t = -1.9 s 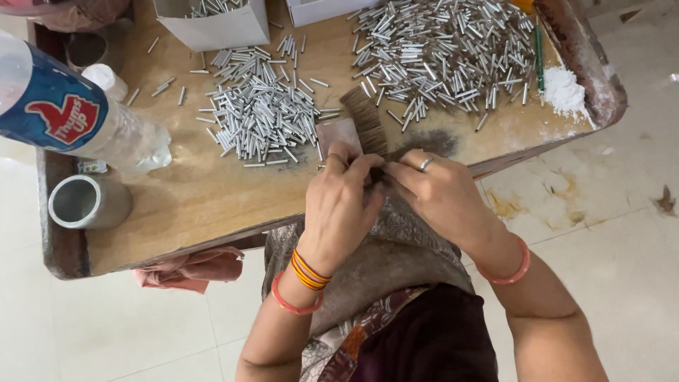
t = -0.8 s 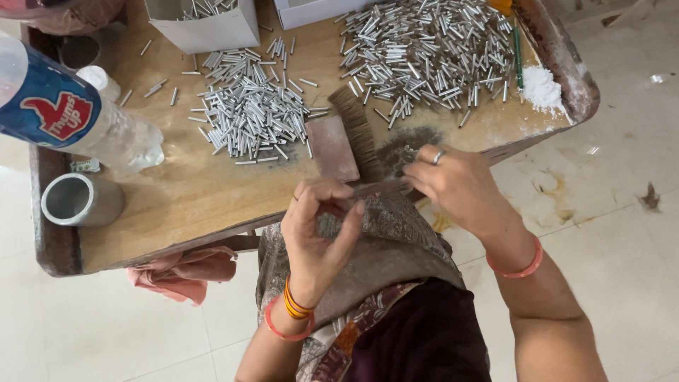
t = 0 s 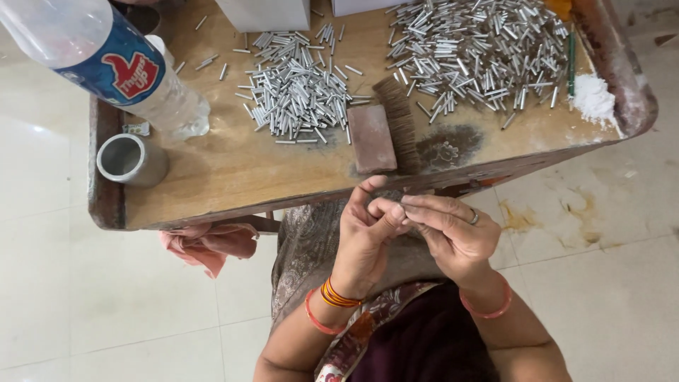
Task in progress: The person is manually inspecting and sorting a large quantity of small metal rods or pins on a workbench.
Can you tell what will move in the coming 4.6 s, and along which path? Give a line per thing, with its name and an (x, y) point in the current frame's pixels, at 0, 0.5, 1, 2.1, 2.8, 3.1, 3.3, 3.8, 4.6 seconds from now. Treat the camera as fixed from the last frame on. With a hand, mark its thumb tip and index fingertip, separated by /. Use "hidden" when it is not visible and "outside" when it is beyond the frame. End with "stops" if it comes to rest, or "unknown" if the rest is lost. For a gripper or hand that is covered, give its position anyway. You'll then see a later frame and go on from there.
small silver metal tube: (306, 141) (348, 168) (396, 198) (381, 206) (385, 210) hidden hidden hidden hidden
tuft of brown bristles: (390, 196) (439, 153) (408, 196) hidden hidden hidden hidden hidden hidden
left hand: (395, 208)/(381, 178) (317, 142)/(312, 140) (392, 203)/(379, 182) (376, 207)/(341, 196) (380, 208)/(344, 195) (404, 182)/(376, 140) (402, 172)/(387, 130) (407, 157)/(406, 135) (409, 177)/(402, 136)
right hand: (409, 218)/(411, 207) (445, 146)/(448, 143) (416, 196)/(415, 192) (394, 213)/(392, 202) (395, 213)/(392, 203) (457, 150)/(473, 106) (458, 148)/(459, 100) (416, 155)/(415, 142) (445, 175)/(449, 155)

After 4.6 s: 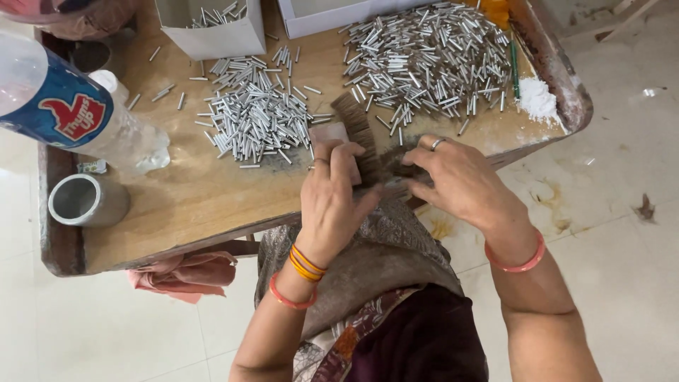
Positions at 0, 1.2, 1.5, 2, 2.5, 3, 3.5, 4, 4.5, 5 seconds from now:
small silver metal tube: (249, 167) (249, 167) (290, 182) (364, 210) (367, 213) (356, 216) (358, 221) (363, 214) hidden hidden
tuft of brown bristles: (397, 187) (392, 185) (401, 164) (373, 206) (380, 210) (376, 209) (372, 207) (368, 206) (365, 208) (362, 206)
left hand: (372, 188)/(359, 150) (310, 197)/(299, 188) (259, 167)/(251, 167) (359, 216)/(355, 204) (360, 218)/(318, 200) (350, 217)/(313, 206) (352, 222)/(315, 206) (358, 220)/(368, 210) (365, 218)/(368, 216) (354, 206)/(357, 217)
right hand: (408, 182)/(410, 162) (410, 170)/(405, 174) (405, 156)/(406, 155) (386, 206)/(384, 201) (375, 209)/(377, 207) (365, 220)/(363, 208) (368, 224)/(365, 215) (382, 214)/(379, 203) (372, 212)/(375, 206) (375, 213)/(373, 206)

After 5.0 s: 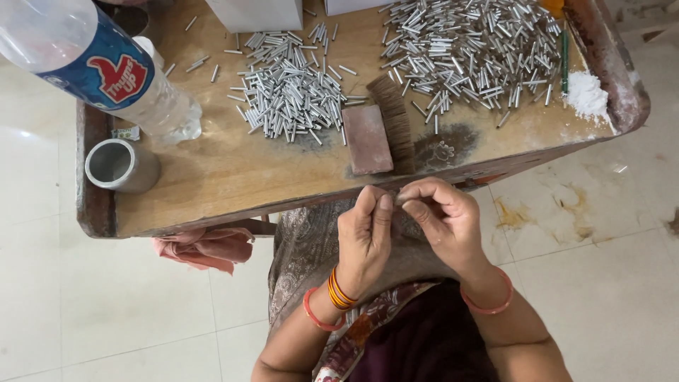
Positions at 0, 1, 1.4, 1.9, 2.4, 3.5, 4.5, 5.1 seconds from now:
tuft of brown bristles: hidden hidden hidden hidden hidden hidden (416, 179) (413, 205)
left hand: (388, 196)/(389, 207) (380, 208)/(374, 195) (385, 215)/(359, 195) (372, 189)/(363, 171) (404, 181)/(390, 133) (404, 173)/(403, 145) (401, 203)/(391, 180) (405, 209)/(384, 177)
right hand: (408, 204)/(406, 197) (408, 218)/(414, 186) (396, 222)/(397, 211) (448, 138)/(469, 107) (411, 157)/(423, 129) (411, 170)/(410, 154) (439, 177)/(444, 168) (411, 232)/(424, 206)

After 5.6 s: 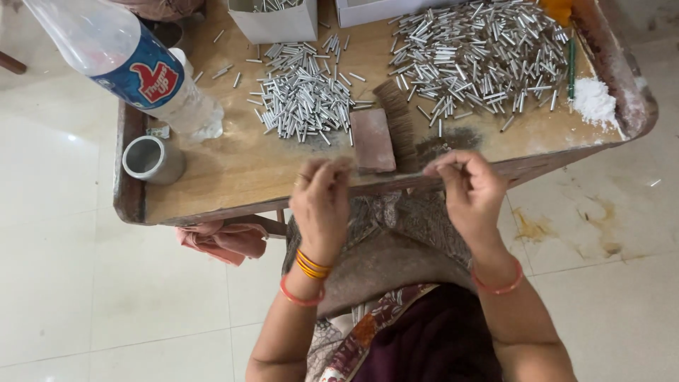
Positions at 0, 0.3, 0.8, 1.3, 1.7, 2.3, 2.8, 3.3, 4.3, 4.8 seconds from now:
small silver metal tube: hidden hidden (402, 194) (404, 202) (400, 203) (396, 209) (391, 209) (395, 205) hidden hidden
tuft of brown bristles: (426, 172) (433, 160) (413, 194) (417, 199) hidden hidden hidden hidden hidden hidden
left hand: (346, 168)/(348, 162) (326, 143)/(325, 137) (394, 200)/(392, 192) (399, 207)/(357, 174) (387, 202)/(353, 188) (385, 210)/(345, 188) (382, 210)/(346, 186) (384, 200)/(360, 183) (406, 155)/(403, 131) (404, 154)/(401, 140)
right hand: (441, 159)/(437, 162) (442, 151)/(442, 149) (424, 195)/(422, 192) (414, 198)/(413, 196) (407, 213)/(407, 183) (401, 222)/(397, 184) (391, 221)/(392, 190) (405, 204)/(404, 192) (417, 159)/(411, 144) (429, 149)/(434, 145)

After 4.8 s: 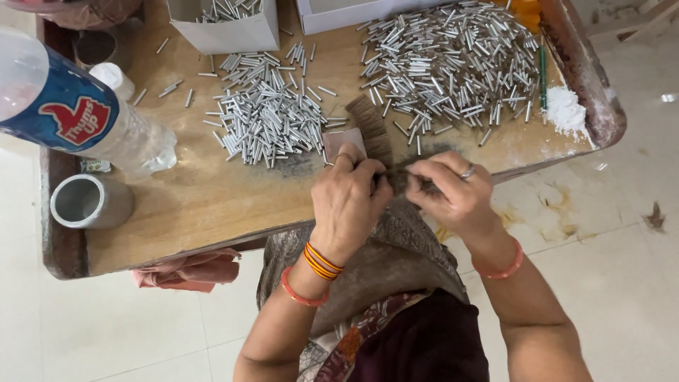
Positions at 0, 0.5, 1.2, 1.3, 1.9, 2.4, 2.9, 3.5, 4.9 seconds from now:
small silver metal tube: hidden hidden hidden hidden hidden (389, 228) (392, 233) (377, 239) (386, 241)
tuft of brown bristles: (399, 176) (395, 196) (388, 229) (386, 241) (413, 188) (399, 225) (406, 230) hidden (390, 231)
left hand: (384, 181)/(380, 167) (384, 212)/(365, 188) (384, 238)/(365, 203) (382, 241)/(367, 209) (283, 168)/(277, 168) (381, 237)/(377, 229) (386, 238)/(339, 211) (370, 240)/(326, 220) (384, 249)/(393, 238)
right hand: (409, 174)/(415, 171) (424, 189)/(425, 176) (392, 254)/(398, 238) (394, 247)/(393, 240) (422, 179)/(423, 179) (412, 225)/(411, 220) (402, 231)/(404, 227) (388, 245)/(384, 236) (399, 234)/(401, 230)

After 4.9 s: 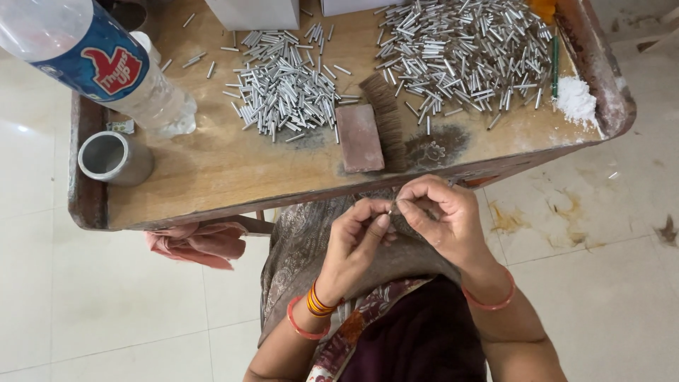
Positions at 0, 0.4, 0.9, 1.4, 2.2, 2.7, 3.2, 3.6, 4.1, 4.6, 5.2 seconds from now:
tuft of brown bristles: (394, 202) (387, 195) (378, 197) (369, 198) hidden hidden hidden hidden hidden hidden hidden
tuft of brown bristles: hidden hidden hidden hidden hidden hidden hidden hidden hidden (420, 178) (429, 190)
left hand: (387, 218)/(397, 209) (385, 202)/(384, 209) (381, 202)/(380, 214) (359, 206)/(357, 198) (374, 210)/(350, 195) (373, 180)/(361, 145) (398, 166)/(382, 123) (391, 151)/(392, 123) (401, 151)/(397, 138) (395, 174)/(389, 130) (417, 196)/(391, 157)
right hand: (402, 204)/(404, 201) (398, 205)/(400, 202) (411, 193)/(409, 196) (417, 169)/(422, 170) (389, 220)/(395, 202) (410, 174)/(433, 131) (451, 148)/(437, 107) (410, 149)/(406, 133) (405, 153)/(412, 141) (435, 180)/(437, 155) (427, 202)/(430, 196)

